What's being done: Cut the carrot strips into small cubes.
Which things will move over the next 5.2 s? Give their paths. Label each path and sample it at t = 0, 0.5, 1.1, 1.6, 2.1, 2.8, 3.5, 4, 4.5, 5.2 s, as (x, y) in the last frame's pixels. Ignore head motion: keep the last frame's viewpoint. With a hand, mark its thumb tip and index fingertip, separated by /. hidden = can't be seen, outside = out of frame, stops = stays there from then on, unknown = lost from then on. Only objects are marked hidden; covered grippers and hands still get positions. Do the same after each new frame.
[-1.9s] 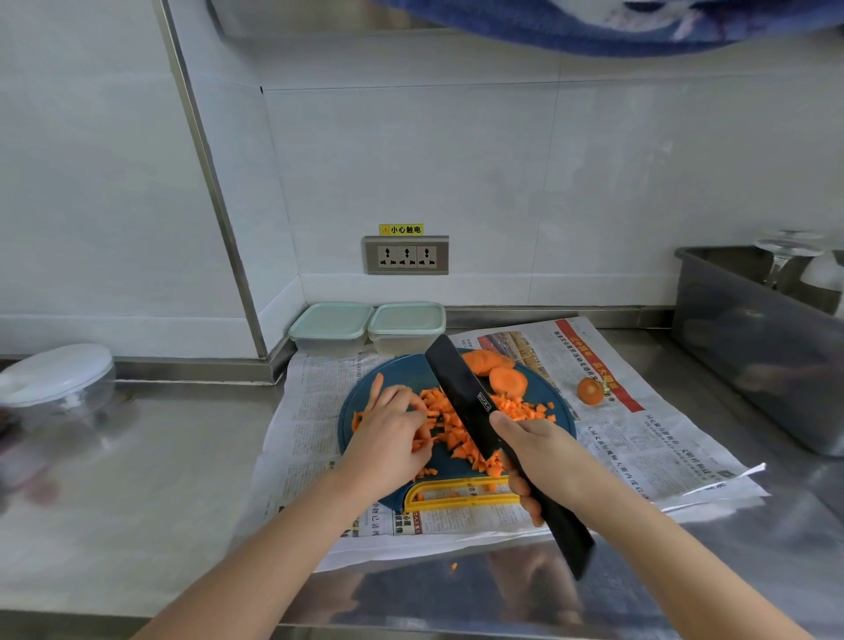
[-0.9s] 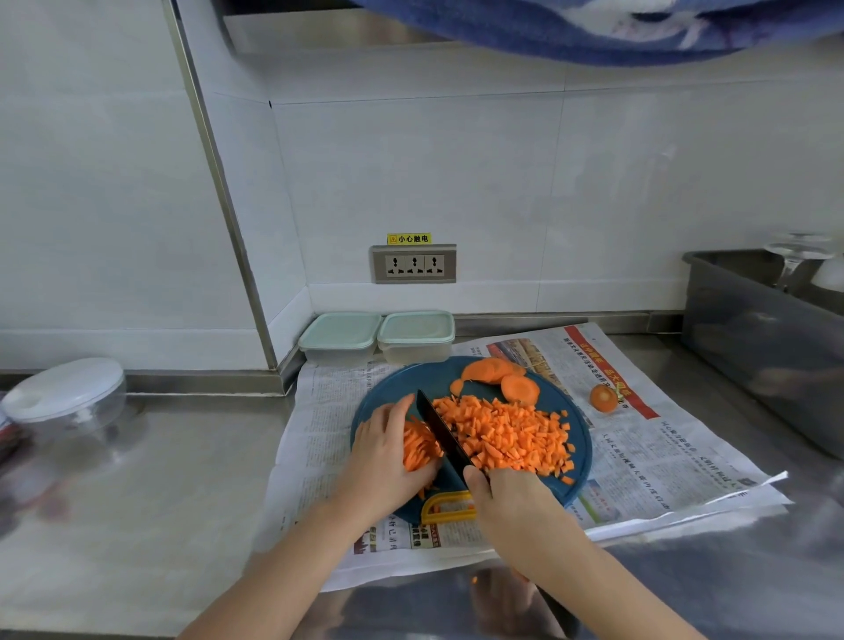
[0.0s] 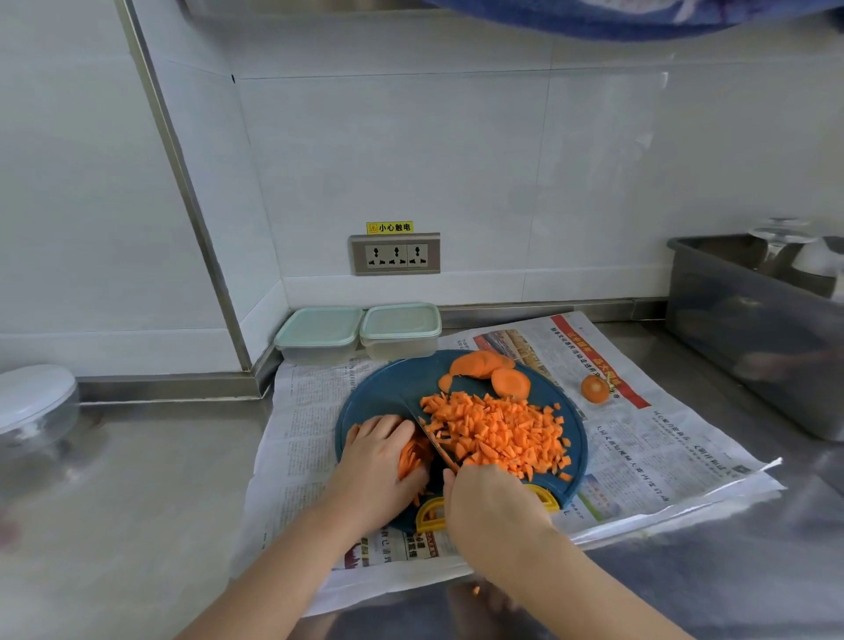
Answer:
black kitchen knife: (444, 458) (444, 426) (427, 445) (433, 441) (435, 430) (430, 439) (425, 430) (422, 433) (413, 437) (425, 427)
left hand: (426, 460)/(423, 438) (430, 459)/(414, 412) (429, 455)/(409, 436) (431, 455)/(413, 442) (429, 457)/(412, 440) (432, 452)/(408, 432) (433, 452)/(411, 435) (430, 458)/(386, 408) (424, 450)/(401, 432) (427, 457)/(396, 420)
right hand: (446, 465)/(456, 483) (456, 425)/(465, 458) (429, 450)/(440, 487) (438, 456)/(447, 485) (451, 437)/(457, 469) (448, 432)/(446, 452) (441, 441)/(438, 440) (439, 443)/(445, 470) (425, 458)/(430, 483) (440, 439)/(447, 460)

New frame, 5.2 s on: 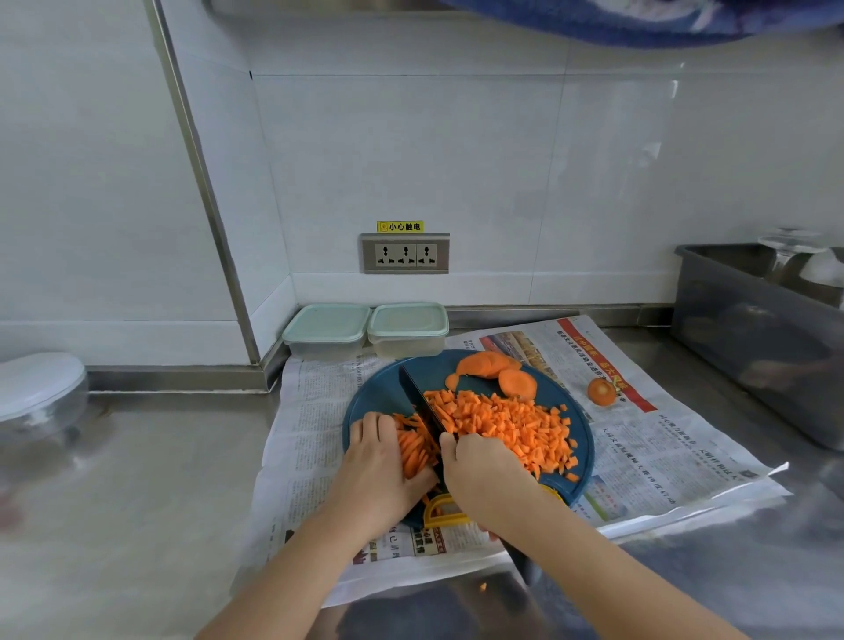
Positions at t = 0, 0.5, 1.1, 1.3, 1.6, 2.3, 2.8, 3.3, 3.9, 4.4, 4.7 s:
black kitchen knife: (433, 425) (437, 426) (430, 449) (426, 454) (426, 452) (412, 425) (437, 426) (430, 446) (434, 436) (427, 453) (425, 448)
bunch of carrot strips: (414, 445) (409, 445) (408, 454) (407, 455) (403, 450) (404, 448) (406, 450) (405, 453) stops
left hand: (434, 455)/(404, 417) (443, 459)/(391, 398) (429, 461)/(385, 410) (426, 461)/(387, 411) (437, 471)/(371, 391) (424, 448)/(394, 421) (438, 470)/(376, 401) (428, 457)/(386, 411) (432, 460)/(386, 410) (424, 463)/(369, 417) (427, 465)/(371, 417)
right hand: (448, 437)/(454, 459) (449, 430)/(453, 459) (437, 458)/(466, 503) (435, 461)/(459, 505) (432, 459)/(458, 504) (427, 456)/(422, 458) (444, 416)/(466, 471) (453, 436)/(450, 460) (445, 422)/(462, 472) (445, 443)/(478, 494) (444, 441)/(457, 479)

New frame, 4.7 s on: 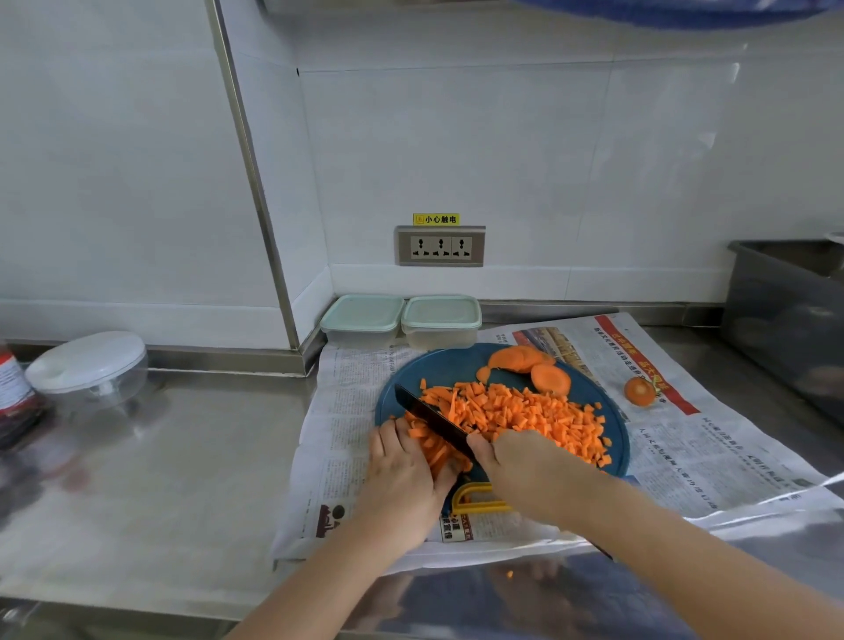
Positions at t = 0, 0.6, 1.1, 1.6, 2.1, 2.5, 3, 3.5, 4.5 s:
black kitchen knife: (455, 437) (467, 408) (447, 439) (440, 426) (467, 415) (454, 440) (428, 424) (468, 420) (431, 416)
bunch of carrot strips: (435, 446) (438, 436) (431, 448) (435, 443) (439, 440) (438, 447) (433, 446) (450, 435) (437, 444)
left hand: (456, 453)/(403, 404) (456, 450)/(411, 405) (451, 448)/(407, 403) (448, 464)/(410, 426) (456, 451)/(406, 397) (442, 449)/(413, 410) (438, 449)/(425, 407) (457, 438)/(433, 402) (449, 444)/(430, 410)
right hand: (474, 430)/(486, 469) (475, 391)/(490, 437) (462, 433)/(488, 485) (458, 424)/(463, 446) (479, 402)/(503, 456) (468, 438)/(492, 493) (455, 436)/(455, 446) (478, 403)/(492, 451) (454, 410)/(459, 439)

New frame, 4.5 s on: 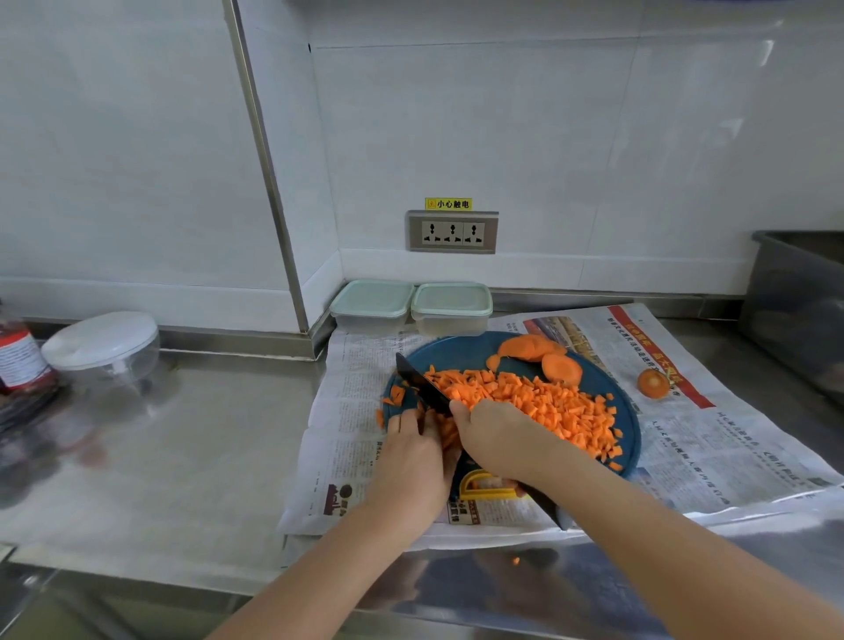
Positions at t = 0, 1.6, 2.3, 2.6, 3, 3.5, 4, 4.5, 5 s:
black kitchen knife: (439, 401) (461, 411) (419, 415) (447, 413) (451, 432) (417, 408) (529, 367) (550, 362) (543, 361)
bunch of carrot strips: (444, 430) (434, 438) (425, 442) (433, 437) (433, 439) (427, 438) hidden hidden hidden
left hand: (457, 430)/(439, 396) (450, 444)/(431, 411) (445, 446)/(438, 437) (441, 438)/(439, 424) (429, 441)/(422, 431) (432, 444)/(440, 436) (438, 381)/(385, 365) (381, 368)/(373, 347) (374, 432)/(383, 399)
right hand: (463, 396)/(467, 425) (473, 393)/(492, 448) (440, 420)/(451, 440) (466, 403)/(477, 441) (481, 410)/(483, 446) (443, 408)/(444, 437) (536, 341)/(556, 398) (558, 343)/(582, 397) (552, 341)/(579, 397)

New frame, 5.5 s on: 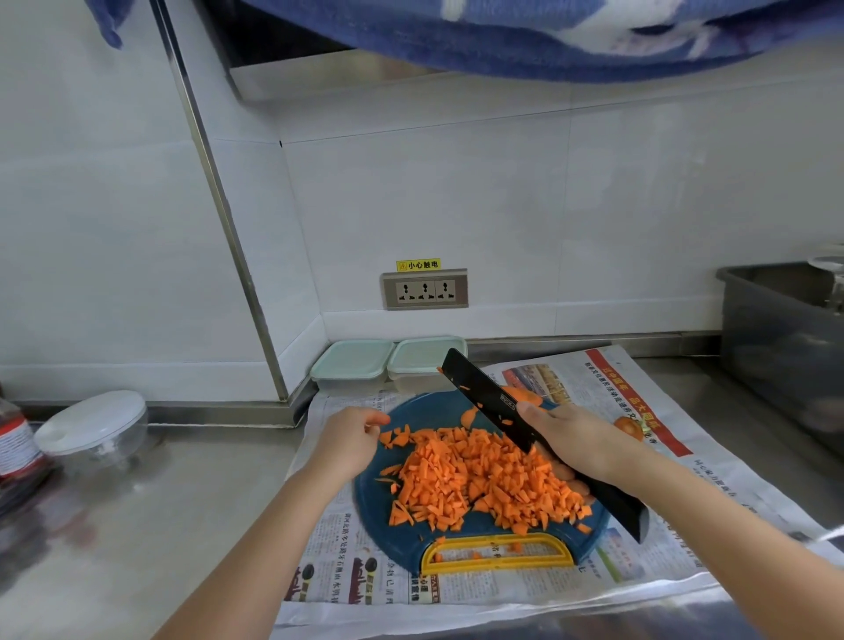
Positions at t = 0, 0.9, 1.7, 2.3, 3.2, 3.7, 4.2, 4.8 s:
black kitchen knife: (510, 417) (541, 432) (606, 385) (582, 368) (575, 367) (555, 391) (560, 387) (609, 368)
stack of carrot slices: (522, 397) (522, 397) (522, 397) (530, 411) (509, 399) (507, 399) (526, 401) (516, 376)
left hand: (375, 424)/(388, 415) (476, 398)/(466, 361) (509, 391)/(475, 372) (542, 422)/(539, 381) (505, 388)/(502, 367) (503, 394)/(487, 370) (535, 396)/(516, 395) (533, 384)/(518, 363)
right hand: (517, 399)/(545, 455) (544, 414)/(571, 471) (617, 380)/(638, 429) (592, 366)/(603, 412) (588, 373)/(592, 416) (570, 391)/(579, 413) (575, 390)/(588, 421) (619, 364)/(647, 412)

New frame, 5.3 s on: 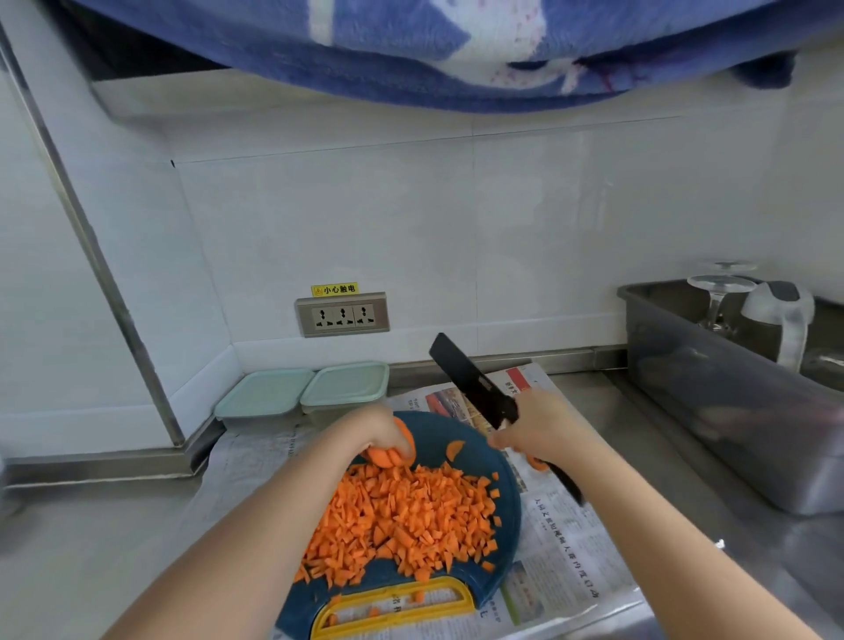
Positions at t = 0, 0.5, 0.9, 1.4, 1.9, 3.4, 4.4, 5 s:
black kitchen knife: (487, 397) (429, 409) (439, 406) (448, 371) (417, 500) (395, 495) (445, 478) (396, 516)
pile of diced carrot: (406, 517) (406, 517) (406, 517) (406, 517) (381, 540) (411, 485) (384, 456) (390, 479)
stack of carrot slices: (394, 445) (398, 440) (401, 441) (402, 424) (252, 480) (254, 500) (305, 522) (313, 523)
small half-round carrot piece: (454, 450) (453, 450) (454, 448) (430, 428) hidden hidden hidden hidden
left hand: (409, 450)/(399, 449) (414, 464)/(394, 442) (414, 464)/(405, 451) (427, 411)/(434, 412) (272, 455)/(276, 453) (273, 483)/(284, 487) (332, 528)/(322, 479) (322, 494)/(320, 466)
right hand: (491, 441)/(506, 433) (451, 452)/(457, 442) (448, 449)/(465, 441) (424, 424)/(447, 421) (440, 484)/(467, 502) (412, 477)/(438, 486) (466, 470)/(476, 463) (413, 504)/(438, 509)

